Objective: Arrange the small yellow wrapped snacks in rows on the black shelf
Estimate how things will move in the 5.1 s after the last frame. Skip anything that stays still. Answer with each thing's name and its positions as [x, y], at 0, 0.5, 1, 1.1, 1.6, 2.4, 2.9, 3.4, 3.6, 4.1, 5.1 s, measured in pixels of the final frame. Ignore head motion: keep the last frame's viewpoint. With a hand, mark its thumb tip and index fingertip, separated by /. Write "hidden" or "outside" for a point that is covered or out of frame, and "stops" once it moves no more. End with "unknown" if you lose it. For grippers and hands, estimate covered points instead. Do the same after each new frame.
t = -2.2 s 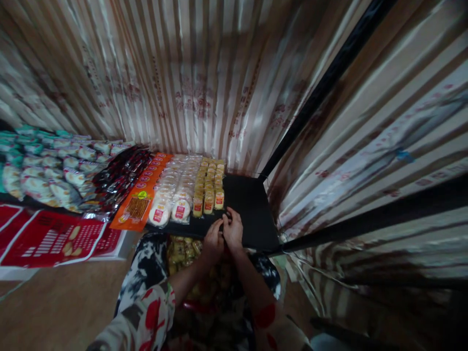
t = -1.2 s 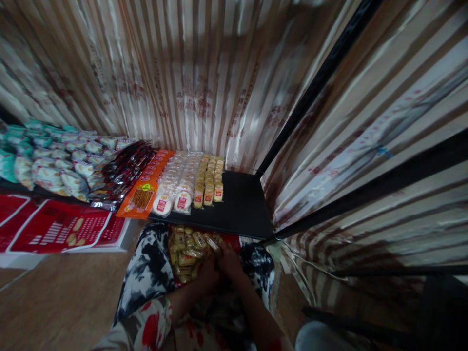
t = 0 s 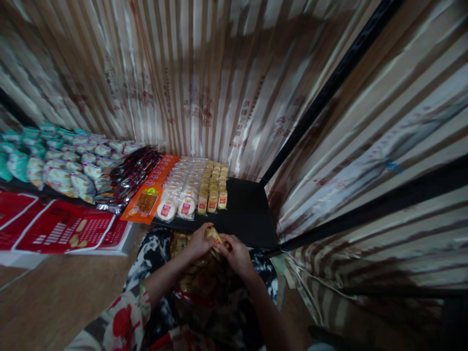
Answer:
small yellow wrapped snack: [214, 237] [224, 208] stops
small yellow wrapped snack: hidden hidden hidden hidden hidden [201, 260] [220, 246] [230, 239] [235, 230] [237, 222] [228, 210]
left hand: [211, 240]/[213, 224] [225, 227]/[227, 214] [222, 221]/[225, 211] [222, 221]/[225, 211] [195, 249]/[202, 246] [188, 264]/[193, 255] [210, 259]/[216, 244] [223, 233]/[222, 234] [228, 225]/[226, 233] [232, 230]/[229, 229] [223, 222]/[225, 219]
right hand: [220, 243]/[218, 236] [228, 214]/[227, 212] [227, 209]/[227, 204] [226, 209]/[226, 204] [219, 237]/[216, 233] [212, 260]/[207, 263] [231, 242]/[228, 242] [240, 235]/[237, 238] [247, 231]/[244, 227] [240, 225]/[240, 220] [232, 211]/[232, 205]

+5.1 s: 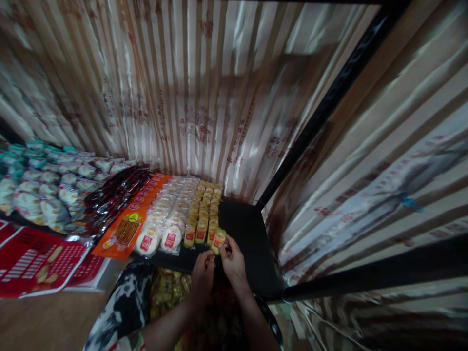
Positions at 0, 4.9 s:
small yellow wrapped snack: [218, 241] [223, 197]
left hand: [211, 258]/[215, 253] [190, 279]/[186, 269]
right hand: [222, 243]/[223, 235] [206, 302]/[203, 285]

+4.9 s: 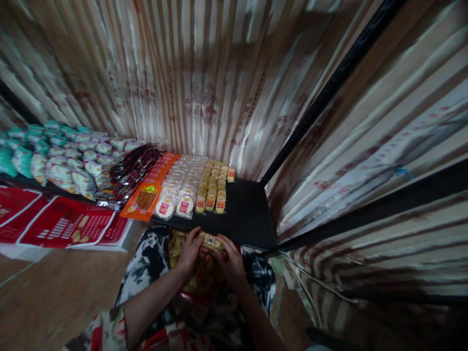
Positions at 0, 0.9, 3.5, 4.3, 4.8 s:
small yellow wrapped snack: [211, 242] [234, 224] [230, 179] stops
left hand: [204, 234]/[200, 229] [231, 230]/[228, 237] [240, 212]/[242, 210] [210, 253]/[214, 252] unknown
right hand: [218, 250]/[215, 239] [237, 228]/[241, 223] [240, 210]/[238, 204] [217, 252]/[213, 249] [219, 252]/[215, 252]

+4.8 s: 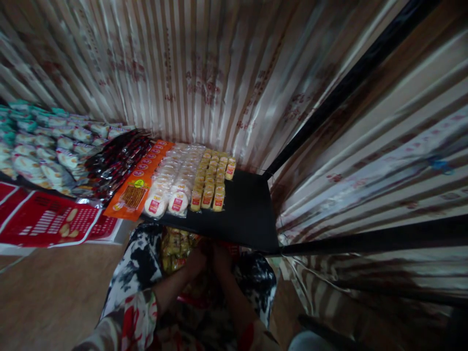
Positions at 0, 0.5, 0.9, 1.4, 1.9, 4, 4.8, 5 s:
small yellow wrapped snack: hidden [203, 244] [207, 248] [218, 244] [220, 242] [230, 175] stops
right hand: [215, 250]/[212, 249] [211, 258]/[205, 252] [217, 256]/[218, 245] [231, 255]/[228, 241] [232, 248]/[227, 240] [236, 183]/[234, 176] unknown

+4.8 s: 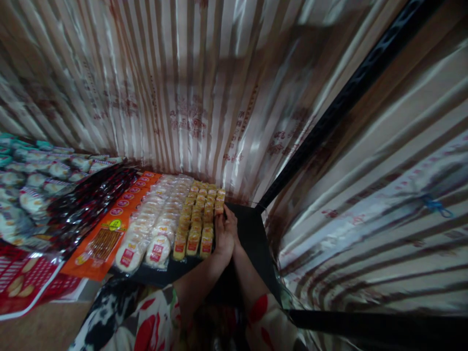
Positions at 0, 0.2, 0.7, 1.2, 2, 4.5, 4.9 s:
small yellow wrapped snack: hidden hidden hidden hidden [193, 328] hidden [219, 215]
left hand: [234, 219]/[239, 206] [245, 226]/[245, 220] [220, 340]/[226, 313] outside/[183, 343] [183, 330]/[187, 314] unknown

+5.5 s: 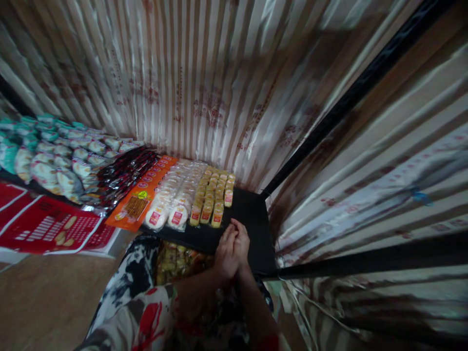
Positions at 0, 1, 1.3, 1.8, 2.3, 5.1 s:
right hand: [233, 233]/[230, 222] [181, 278]/[176, 266] [181, 278]/[176, 269] [194, 274]/[192, 260] [201, 268]/[197, 258] unknown

